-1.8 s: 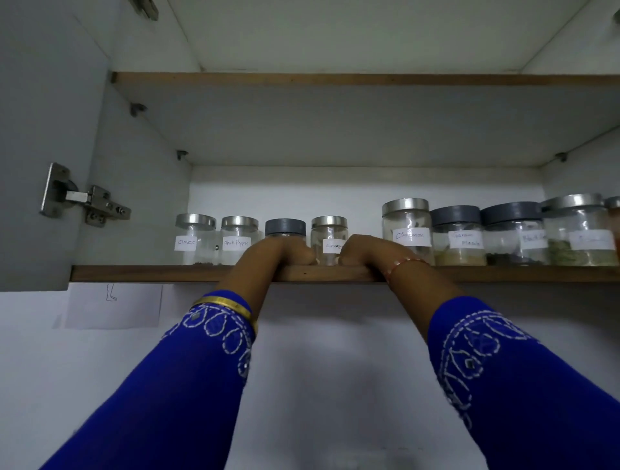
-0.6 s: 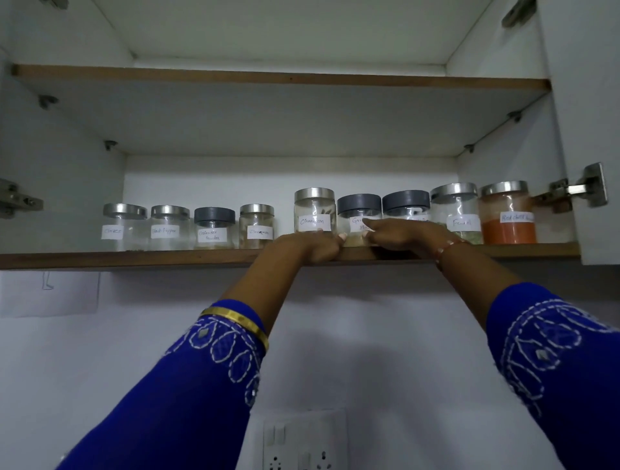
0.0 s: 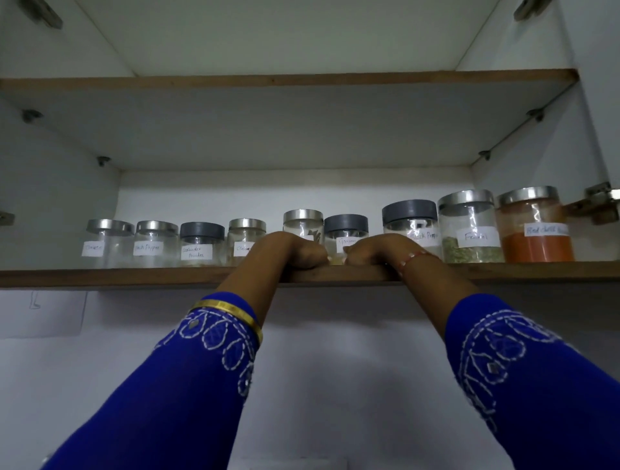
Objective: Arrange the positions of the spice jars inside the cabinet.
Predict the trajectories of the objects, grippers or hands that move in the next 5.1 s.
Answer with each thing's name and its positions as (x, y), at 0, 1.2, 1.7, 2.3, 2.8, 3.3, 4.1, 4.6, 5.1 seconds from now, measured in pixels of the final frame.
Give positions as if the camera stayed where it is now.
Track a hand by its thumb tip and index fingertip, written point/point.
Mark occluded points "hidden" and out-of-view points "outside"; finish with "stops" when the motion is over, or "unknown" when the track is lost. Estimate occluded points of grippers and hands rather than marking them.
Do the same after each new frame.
grey-lidded black pepper jar: (412, 228) (412, 228) (412, 228) (412, 228) (412, 228) (420, 233) (403, 234) (392, 238) (398, 239)
silver-lidded jar of green fennel: (470, 227) (470, 227) (470, 227) (470, 227) (470, 227) (480, 223) (458, 235) (397, 238) (474, 231)
left hand: (323, 265)/(316, 281) (314, 244)/(304, 259) (323, 279)/(308, 262) (329, 289)/(311, 257) (336, 283)/(305, 266) (456, 248)/(429, 264) (435, 266)/(433, 273) (416, 266)/(404, 272) (414, 267)/(400, 269)
right hand: (349, 262)/(347, 258) (361, 243)/(372, 265) (376, 300)/(377, 251) (379, 307)/(378, 251) (391, 301)/(380, 249) (484, 259)/(468, 249) (461, 260)/(451, 267) (413, 270)/(413, 265) (457, 270)/(450, 270)

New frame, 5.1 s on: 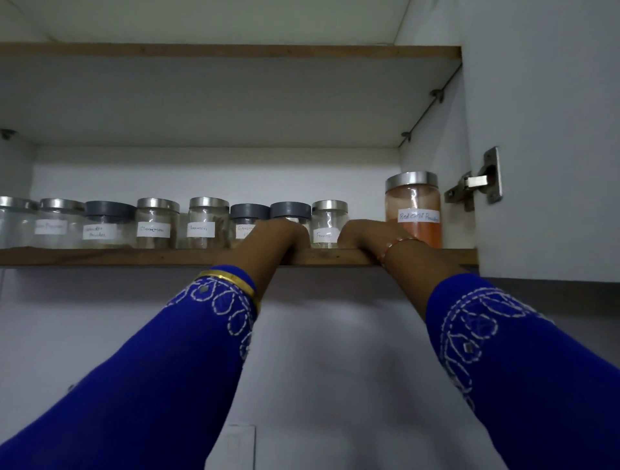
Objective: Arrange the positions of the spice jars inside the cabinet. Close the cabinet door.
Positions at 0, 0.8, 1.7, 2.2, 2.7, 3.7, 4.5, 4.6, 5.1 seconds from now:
red chilli powder jar: (414, 208) (415, 211) (394, 218) (382, 222) (373, 224) stops
left hand: (301, 250)/(292, 251) (385, 246)/(384, 238) (379, 247)/(378, 263) unknown
right hand: (339, 254)/(341, 254) (421, 253)/(418, 224) (400, 242)/(393, 233) unknown

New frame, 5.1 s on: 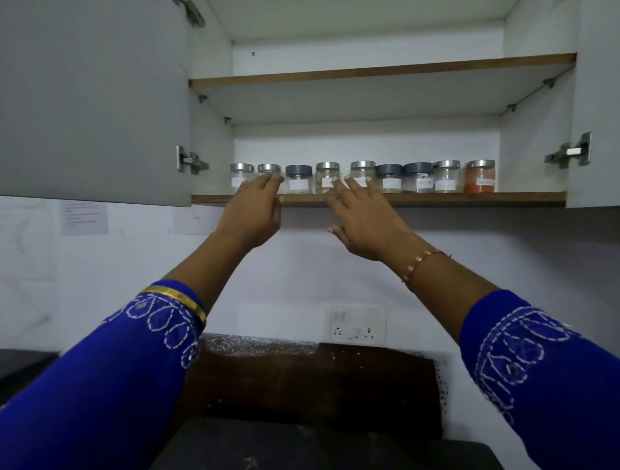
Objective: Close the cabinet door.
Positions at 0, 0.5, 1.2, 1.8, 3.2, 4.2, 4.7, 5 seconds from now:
wooden cabinet door: (92, 97) (92, 97) outside outside (253, 82) (260, 135) (260, 147) (468, 100)
left hand: (279, 196)/(280, 174) (74, 146)/(87, 117) outside outside (334, 160)/(316, 118) (324, 202)/(329, 171) (326, 204)/(328, 173) (348, 205)/(345, 184)
right hand: (329, 223)/(329, 186) (198, 209)/(209, 160) outside outside (329, 183)/(337, 171) (355, 196)/(359, 201) (358, 198)/(360, 199) (378, 204)/(384, 196)

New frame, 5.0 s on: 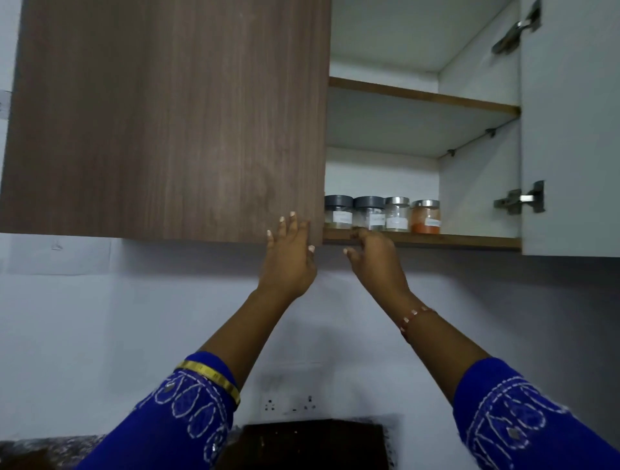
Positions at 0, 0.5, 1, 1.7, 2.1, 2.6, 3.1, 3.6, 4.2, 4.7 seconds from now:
wooden cabinet door with a white mark: (572, 126) (572, 126) (572, 126) outside outside outside (522, 90) (471, 122) (440, 138) (441, 136)
left hand: (307, 243)/(303, 213) (530, 213)/(527, 175) outside outside outside outside (497, 148)/(476, 98) (384, 181)/(368, 151) (320, 252)/(299, 207) (298, 260)/(293, 216)
right hand: (347, 244)/(352, 232) (593, 196)/(597, 177) outside outside outside outside (446, 233)/(482, 179) (377, 242)/(388, 202) (350, 246)/(354, 212) (352, 245)/(349, 214)

